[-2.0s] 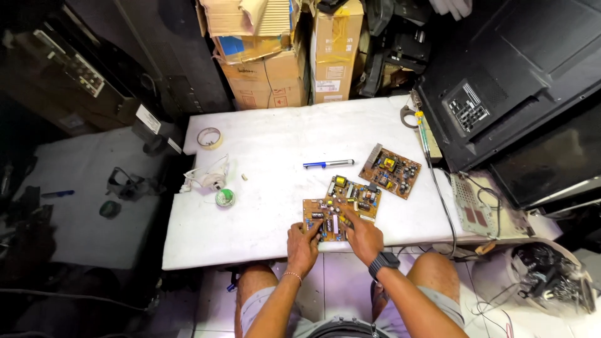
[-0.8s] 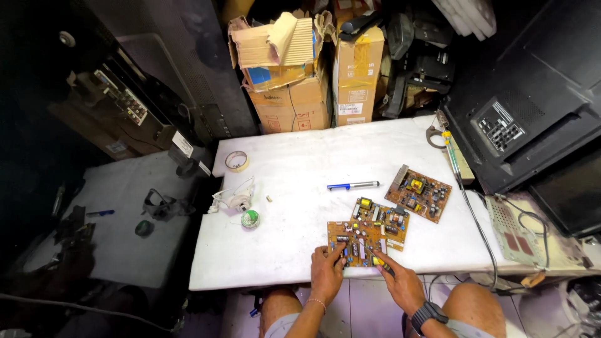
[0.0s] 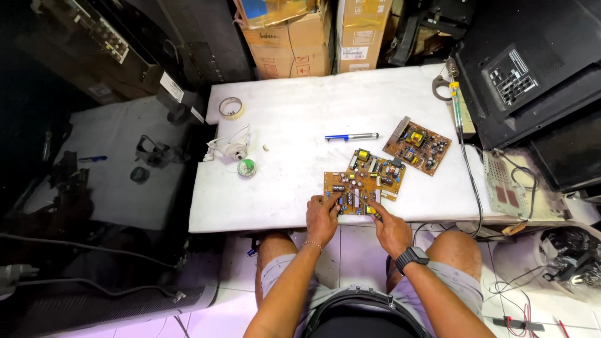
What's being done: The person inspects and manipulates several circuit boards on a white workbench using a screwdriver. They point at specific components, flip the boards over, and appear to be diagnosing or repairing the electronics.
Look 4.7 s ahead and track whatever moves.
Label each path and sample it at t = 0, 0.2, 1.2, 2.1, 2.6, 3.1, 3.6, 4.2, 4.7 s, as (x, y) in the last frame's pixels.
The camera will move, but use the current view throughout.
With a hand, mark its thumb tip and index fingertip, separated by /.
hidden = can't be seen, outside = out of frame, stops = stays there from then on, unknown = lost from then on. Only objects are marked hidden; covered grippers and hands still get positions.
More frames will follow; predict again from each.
screwdriver with yellow and black handle: (374, 212) (373, 213) (379, 196) (373, 213) stops
left hand: (337, 208)/(339, 196) (337, 207)/(339, 196) (331, 204)/(325, 193) (340, 218)/(336, 198) (340, 221)/(333, 196) (342, 193)/(346, 187) (341, 186)/(345, 182) (338, 201)/(340, 197) (339, 209)/(338, 198)
right hand: (375, 218)/(367, 201) (372, 218)/(366, 200) (374, 199)/(380, 200) (374, 219)/(370, 205) stops

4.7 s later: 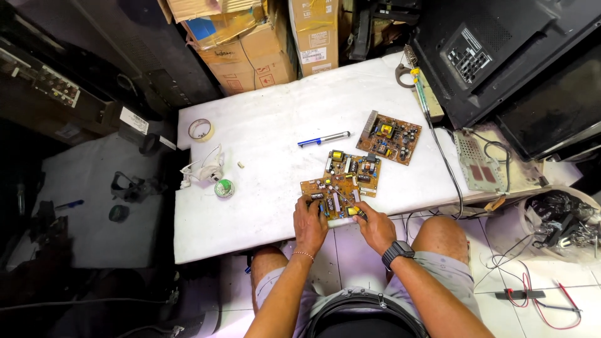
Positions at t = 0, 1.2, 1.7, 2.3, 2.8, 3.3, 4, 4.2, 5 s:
left hand: (321, 215)/(319, 204) (326, 219)/(327, 215) (317, 215)/(319, 209) (313, 209)/(315, 205) (312, 207)/(313, 203) (307, 209)/(309, 202) (312, 210)/(311, 206) (318, 209)/(321, 204) (325, 207)/(329, 194)

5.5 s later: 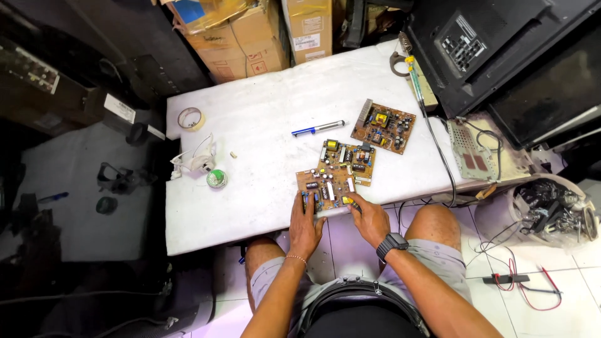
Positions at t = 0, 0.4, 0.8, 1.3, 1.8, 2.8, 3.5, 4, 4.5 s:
screwdriver with yellow and black handle: (350, 201) (329, 208) (333, 205) (333, 205) (362, 214) (366, 190) (343, 190) (337, 186) (336, 188)
left hand: (325, 218)/(311, 192) (320, 212)/(317, 201) (319, 211)/(319, 207) (318, 212)/(320, 206) (320, 208)/(320, 205) (315, 201)/(299, 181) stops
right hand: (352, 208)/(347, 197) (337, 213)/(334, 208) (335, 210)/(336, 210) (335, 212)/(334, 208) (360, 215)/(360, 224) (351, 198)/(355, 195) (341, 190)/(337, 183) stops

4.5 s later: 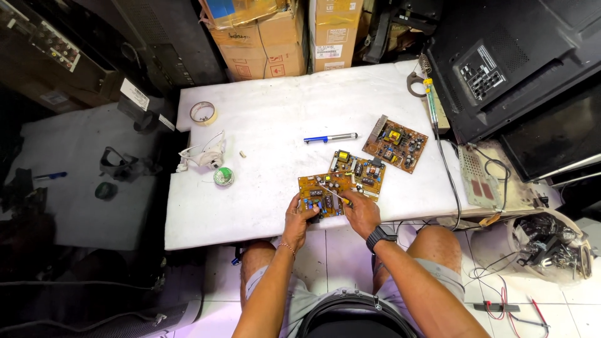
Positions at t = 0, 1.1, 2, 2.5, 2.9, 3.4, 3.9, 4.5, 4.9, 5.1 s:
screwdriver with yellow and black handle: (344, 200) (341, 179) (330, 174) (340, 168) (365, 184) (373, 210) (352, 232) (350, 216) stops
right hand: (345, 201)/(341, 196) (344, 183)/(340, 176) (334, 179)/(334, 171) (335, 173)/(337, 171) (355, 186)/(358, 180) (373, 218)/(368, 207) (356, 246)/(353, 226) (362, 238)/(351, 217) stops

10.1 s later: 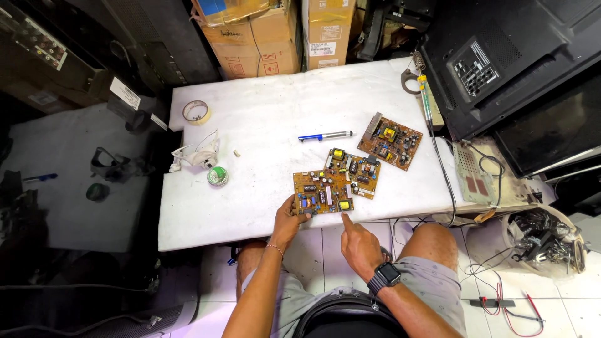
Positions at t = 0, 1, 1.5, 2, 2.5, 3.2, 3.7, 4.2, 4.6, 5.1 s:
screwdriver with yellow and black handle: (344, 214) (349, 219) (341, 226) (345, 214) (356, 213) (357, 211) (357, 207) (359, 209) (363, 205) (365, 203)
right hand: (346, 234)/(344, 213) (351, 226)/(344, 213) (349, 241)/(344, 229) (351, 221)/(344, 219) (363, 224)/(354, 214) (364, 224)/(356, 211) (365, 219)/(357, 210) (364, 216)/(358, 208) (368, 211)/(363, 205) (370, 207)/(363, 201)

